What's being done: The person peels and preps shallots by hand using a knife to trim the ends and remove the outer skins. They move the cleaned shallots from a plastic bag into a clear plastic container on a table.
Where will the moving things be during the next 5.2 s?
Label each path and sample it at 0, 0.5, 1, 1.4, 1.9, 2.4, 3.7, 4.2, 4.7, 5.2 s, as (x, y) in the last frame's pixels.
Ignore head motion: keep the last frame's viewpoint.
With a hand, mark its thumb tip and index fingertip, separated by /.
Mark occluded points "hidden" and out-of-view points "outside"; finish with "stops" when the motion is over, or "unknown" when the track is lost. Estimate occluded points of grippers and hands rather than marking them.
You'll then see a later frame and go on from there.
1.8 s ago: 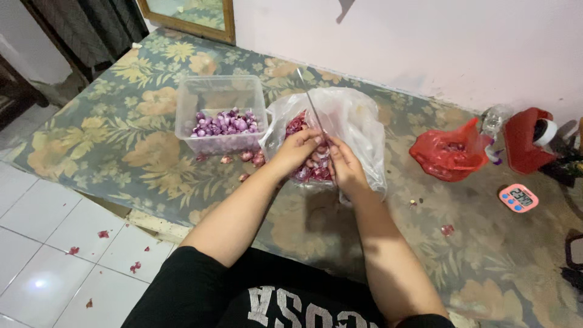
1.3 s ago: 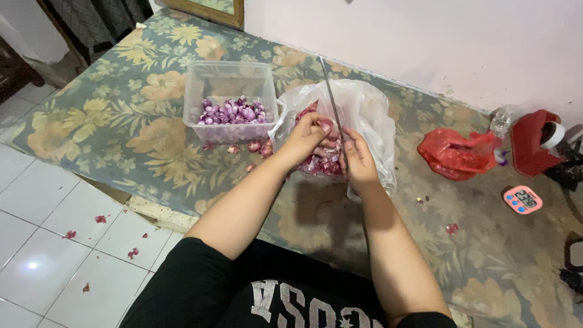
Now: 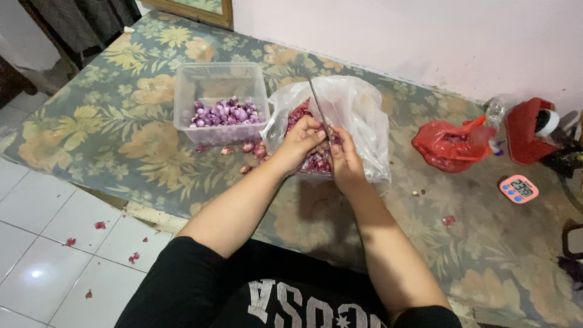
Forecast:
large steel kitchen knife: (322, 116) (333, 108) (342, 111) (337, 111) (321, 113) (308, 118) (313, 111) (332, 111) (308, 117) (316, 109)
small purple shallot: (326, 133) (328, 137) (326, 131) (323, 133) (305, 112) (312, 129) (320, 126) (320, 128) (311, 126) (317, 126)
left hand: (321, 134)/(320, 128) (328, 139)/(327, 132) (324, 129)/(326, 121) (324, 139)/(324, 127) (306, 118)/(307, 106) (313, 131)/(319, 124) (316, 129)/(317, 125) (315, 129)/(320, 122) (312, 125)/(317, 123) (317, 132)/(315, 125)
right hand: (333, 146)/(332, 130) (342, 137)/(332, 133) (356, 132)/(342, 140) (351, 130)/(336, 138) (336, 136)/(326, 147) (329, 147)/(327, 131) (330, 144)/(328, 128) (346, 134)/(332, 139) (327, 148)/(329, 130) (332, 144)/(327, 131)

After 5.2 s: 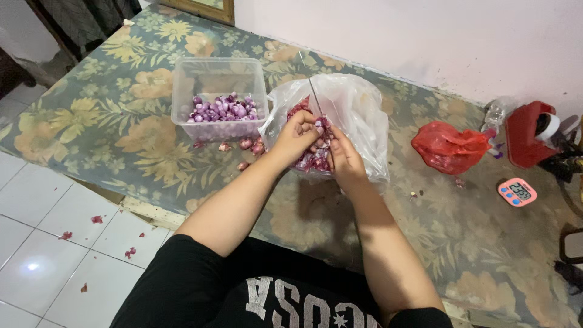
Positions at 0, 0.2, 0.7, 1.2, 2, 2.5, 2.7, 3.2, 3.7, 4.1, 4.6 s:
large steel kitchen knife: (319, 108) (320, 108) (324, 108) (336, 105) (320, 116) (312, 120) (312, 119) (318, 114) (340, 110) (347, 110) (346, 110)
small purple shallot: (320, 124) (322, 125) (324, 130) (330, 132) (323, 134) (316, 131) (316, 131) (325, 138) hidden hidden hidden
left hand: (319, 130)/(317, 124) (319, 130)/(319, 125) (323, 136)/(323, 131) (330, 136)/(333, 127) (323, 135)/(324, 123) (317, 126)/(319, 120) (320, 128)/(319, 122) (323, 139)/(319, 134) (323, 138)/(323, 135) (319, 139)/(324, 134) (320, 131)/(322, 133)
right hand: (334, 143)/(330, 129) (335, 143)/(328, 130) (334, 143)/(331, 133) (347, 136)/(337, 136) (333, 143)/(331, 126) (329, 148)/(331, 128) (330, 149)/(332, 129) (333, 143)/(335, 136) (356, 128)/(340, 153) (360, 123)/(346, 153) (359, 128)/(345, 159)

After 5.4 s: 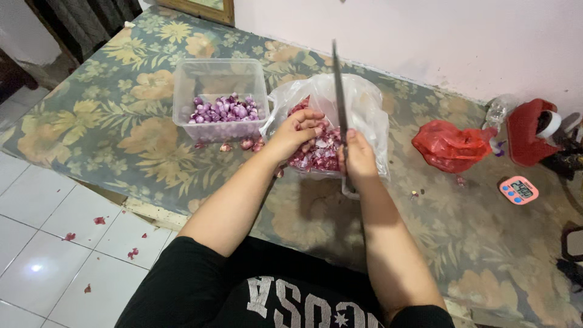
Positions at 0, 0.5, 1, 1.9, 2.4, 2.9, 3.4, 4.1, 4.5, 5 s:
large steel kitchen knife: (342, 108) (326, 109) (333, 108) (337, 110) (331, 110) (330, 110) (311, 117) (318, 112) (326, 110) (340, 110)
left hand: (318, 130)/(321, 118) (317, 122)/(318, 118) (323, 131)/(323, 128) (319, 127)/(325, 126) (321, 128)/(325, 125) (317, 121)/(321, 121) (315, 125)/(322, 122) (323, 131)/(319, 126) (323, 139)/(321, 132) (325, 128)/(326, 119)
right hand: (353, 131)/(342, 139) (338, 139)/(335, 124) (346, 135)/(333, 129) (353, 130)/(338, 145) (344, 134)/(329, 138) (344, 137)/(330, 136) (330, 145)/(329, 130) (333, 142)/(330, 128) (337, 136)/(329, 131) (354, 129)/(337, 138)

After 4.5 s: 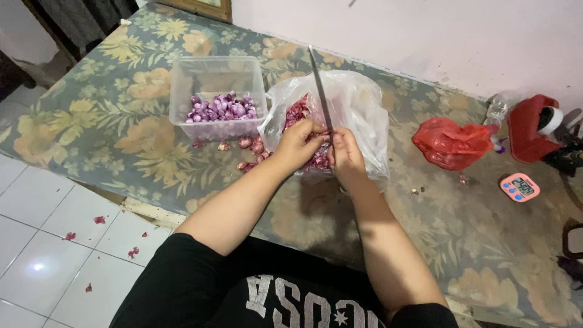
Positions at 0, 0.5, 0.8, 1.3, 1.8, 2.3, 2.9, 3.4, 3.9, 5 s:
large steel kitchen knife: (325, 109) (339, 109) (338, 109) (331, 109) (314, 114) (316, 111) (314, 111) (337, 106) (313, 115) (340, 107)
small purple shallot: (325, 135) (325, 128) (327, 131) (315, 111) (319, 124) (321, 130) (319, 129) (324, 125) (320, 130) (323, 125)
left hand: (323, 138)/(320, 132) (324, 128)/(325, 118) (326, 140)/(326, 123) (310, 116)/(318, 110) (316, 124)/(320, 130) (315, 128)/(319, 131) (314, 125)/(319, 130) (318, 126)/(325, 122) (318, 133)/(317, 127) (319, 128)/(323, 117)
right hand: (336, 136)/(328, 130) (354, 129)/(337, 138) (351, 128)/(334, 137) (342, 132)/(334, 145) (330, 141)/(329, 124) (330, 142)/(332, 128) (331, 143)/(331, 126) (352, 130)/(337, 139) (332, 142)/(332, 126) (356, 127)/(339, 137)

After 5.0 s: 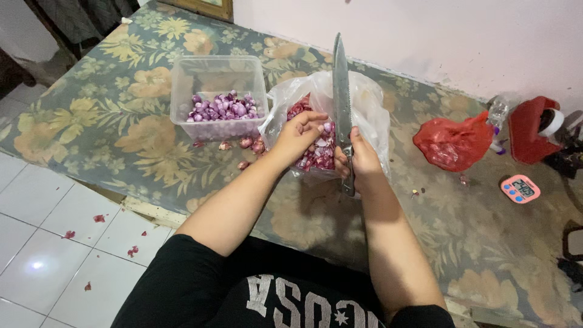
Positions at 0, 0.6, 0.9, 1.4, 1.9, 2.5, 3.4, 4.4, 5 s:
large steel kitchen knife: (343, 108) (334, 109) (347, 106) (350, 103) (319, 111) (335, 104) (336, 112) (329, 106) (325, 106)
left hand: (321, 129)/(325, 118) (327, 135)/(328, 127) (326, 133)/(327, 119) (323, 131)/(326, 121) (322, 130)/(321, 121) (319, 131)/(323, 123) (243, 95)/(239, 84) (315, 127)/(325, 120) (320, 130)/(325, 117)
right hand: (358, 127)/(341, 137) (348, 132)/(332, 139) (360, 127)/(346, 135) (360, 128)/(347, 121) (336, 139)/(336, 122) (348, 133)/(336, 123) (338, 142)/(344, 142) (345, 137)/(333, 128) (340, 138)/(334, 125)

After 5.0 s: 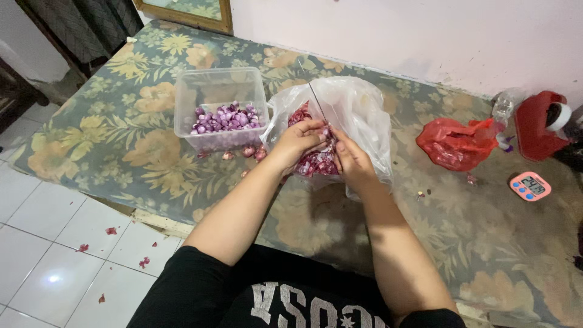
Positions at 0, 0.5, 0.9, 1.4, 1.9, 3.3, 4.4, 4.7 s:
large steel kitchen knife: (322, 114) (312, 121) (328, 113) (321, 114) (334, 111) (324, 120) stops
left hand: (319, 137)/(324, 125) (318, 138)/(321, 118) (316, 136)/(317, 117) (314, 136)/(318, 114) (318, 134)/(322, 126) (247, 111)/(236, 94) (266, 164)/(262, 155) (272, 168)/(270, 160)
right hand: (339, 145)/(332, 132) (333, 151)/(332, 134) (341, 142)/(335, 129) (338, 144)/(330, 135) (349, 136)/(332, 138) (332, 154)/(331, 150) (332, 151)/(337, 141) (333, 152)/(338, 142)

